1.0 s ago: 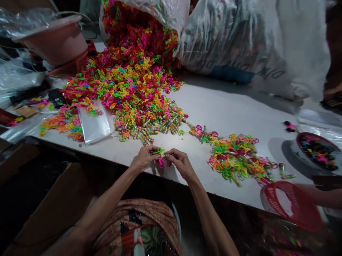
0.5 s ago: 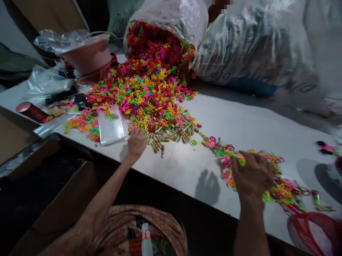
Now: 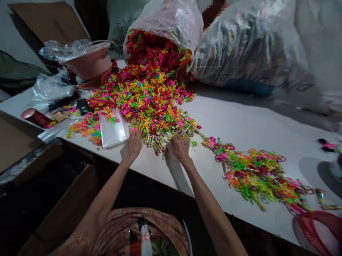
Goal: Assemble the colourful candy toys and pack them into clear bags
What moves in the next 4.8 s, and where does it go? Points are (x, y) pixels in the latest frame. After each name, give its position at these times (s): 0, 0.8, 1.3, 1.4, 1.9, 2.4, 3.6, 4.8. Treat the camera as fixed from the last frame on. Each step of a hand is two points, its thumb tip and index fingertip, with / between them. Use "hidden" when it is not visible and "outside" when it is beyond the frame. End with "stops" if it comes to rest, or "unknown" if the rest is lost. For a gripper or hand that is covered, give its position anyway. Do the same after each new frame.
pink, orange and green plastic toy: hidden (162, 155) (164, 159) (165, 160) (169, 165) (177, 158) (179, 167) (217, 150)
small candy tube: hidden (172, 159) (171, 159) (171, 159) (174, 166) (189, 159) (184, 166) hidden
left hand: (140, 138)/(141, 131) (166, 157)/(162, 149) (166, 158)/(163, 152) (167, 159)/(164, 153) (173, 165)/(168, 159) (184, 159)/(182, 154) (181, 165)/(177, 163) (154, 124)/(160, 123)
right hand: (173, 142)/(171, 142) (170, 159)/(172, 160) (173, 158)/(172, 157) (173, 159)/(172, 157) (177, 163)/(176, 162) (192, 156)/(192, 156) (188, 164)/(187, 163) (207, 149)/(206, 145)

